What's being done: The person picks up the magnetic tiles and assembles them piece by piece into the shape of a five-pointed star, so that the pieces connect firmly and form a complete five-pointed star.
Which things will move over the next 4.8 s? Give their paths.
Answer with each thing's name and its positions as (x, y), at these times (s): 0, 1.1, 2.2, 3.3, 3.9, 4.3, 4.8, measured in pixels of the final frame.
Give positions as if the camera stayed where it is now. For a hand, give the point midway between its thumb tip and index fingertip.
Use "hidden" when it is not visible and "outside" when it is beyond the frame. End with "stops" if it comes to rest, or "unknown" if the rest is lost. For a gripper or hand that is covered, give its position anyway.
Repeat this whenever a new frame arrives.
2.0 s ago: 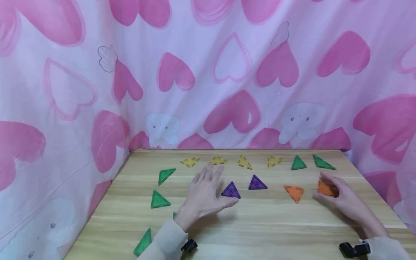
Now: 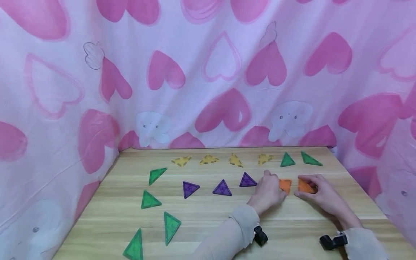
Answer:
orange triangular magnetic tile: (305, 187) (300, 188) (292, 183) (290, 184) stops
orange triangular magnetic tile: (285, 186) (287, 184) (281, 179) (278, 180) stops
purple triangular magnetic tile: (248, 181) (248, 181) (253, 183) (272, 185) stops
left hand: (285, 192) (273, 180) (256, 185) (274, 188) (268, 194) (255, 191) (223, 184)
right hand: (299, 186) (295, 186) (287, 181) (286, 182) (302, 176) (297, 180) (293, 184)

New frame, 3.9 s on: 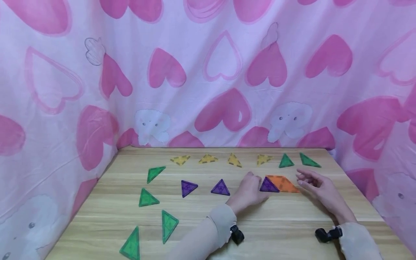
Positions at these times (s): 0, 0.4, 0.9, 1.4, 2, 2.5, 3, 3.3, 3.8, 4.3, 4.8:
orange triangular magnetic tile: (287, 186) (287, 186) (286, 187) (285, 186) (281, 185) stops
purple triangular magnetic tile: (268, 186) (268, 186) (267, 187) (267, 187) (263, 185) (263, 184) (263, 184) (264, 185) (261, 186) (260, 185) (258, 181)
purple triangular magnetic tile: (220, 188) (220, 188) (223, 188) (226, 189) (235, 197) (239, 199) (256, 208) (263, 212) (265, 211) (274, 209) (281, 204)
left hand: (267, 194) (253, 192) (221, 184) (225, 189) (235, 194) (234, 199) (252, 208) (260, 211) (261, 215) (271, 211) (279, 206)
right hand: (300, 177) (296, 181) (291, 185) (289, 184) stops

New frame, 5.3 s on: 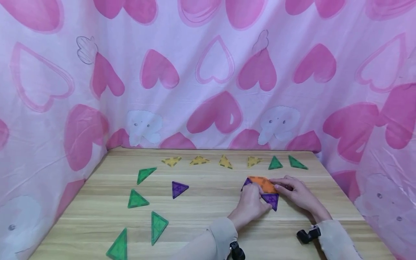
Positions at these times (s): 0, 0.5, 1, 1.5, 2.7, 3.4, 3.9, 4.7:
purple triangular magnetic tile: (179, 188) (179, 188) (179, 188) (179, 188) (184, 189) (189, 191) (202, 193) (233, 201)
left hand: (270, 203) (270, 202) (255, 197) (217, 182) (180, 190) (184, 194) (199, 197) (231, 205)

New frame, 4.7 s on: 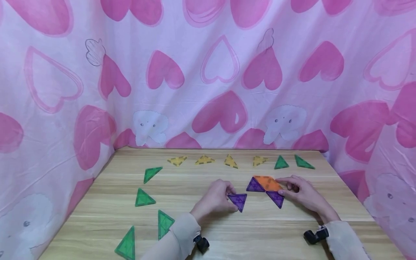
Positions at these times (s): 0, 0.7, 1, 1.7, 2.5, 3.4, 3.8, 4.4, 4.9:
orange triangular magnetic tile: (273, 185) (271, 186) (270, 186) (260, 187) (265, 188) stops
orange triangular magnetic tile: (263, 181) (261, 181) (260, 182) (250, 183) (247, 180) stops
purple triangular magnetic tile: (255, 186) (252, 187) (251, 188) (241, 189) (241, 189) hidden hidden (238, 184) (238, 184)
purple triangular magnetic tile: (277, 198) (274, 199) (273, 199) (262, 201) stops
purple triangular magnetic tile: (239, 201) (253, 199) (254, 199) (244, 200) (244, 201) (241, 187) stops
left hand: (236, 204) (248, 199) (248, 199) (243, 192) (241, 193) (254, 177) (269, 174) (286, 169) (292, 173)
right hand: (280, 187) (277, 188) (275, 188) (265, 188) (309, 166) (309, 166) (307, 168) stops

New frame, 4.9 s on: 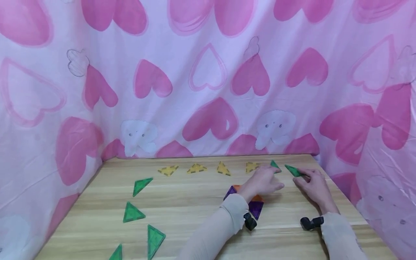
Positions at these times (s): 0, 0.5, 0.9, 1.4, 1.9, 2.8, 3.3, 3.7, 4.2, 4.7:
green triangular magnetic tile: (293, 171) (295, 172) (297, 173) (300, 174) (294, 175) (291, 179) (289, 182) (289, 179) stops
green triangular magnetic tile: (275, 167) (274, 167) (275, 167) (279, 184) (276, 183) (278, 181) (279, 181) stops
left hand: (284, 178) (289, 183) (288, 182) (279, 188) (274, 186) (276, 187) (277, 187) (279, 188) (267, 175) (230, 166)
right hand: (298, 175) (299, 174) (299, 175) (297, 176) (295, 176) (289, 181) (287, 182) (288, 180) stops

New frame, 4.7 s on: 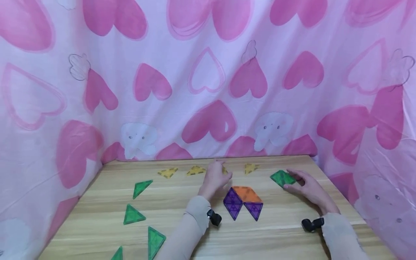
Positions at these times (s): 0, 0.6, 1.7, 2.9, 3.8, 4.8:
yellow triangular magnetic tile: (225, 170) (225, 170) (225, 171) (231, 172) (237, 172) (239, 172)
left hand: (229, 168) (219, 173) (224, 177) (228, 176) (231, 173) (219, 172)
right hand: (288, 178) (289, 172) (252, 170) (249, 173) (249, 174) (249, 163)

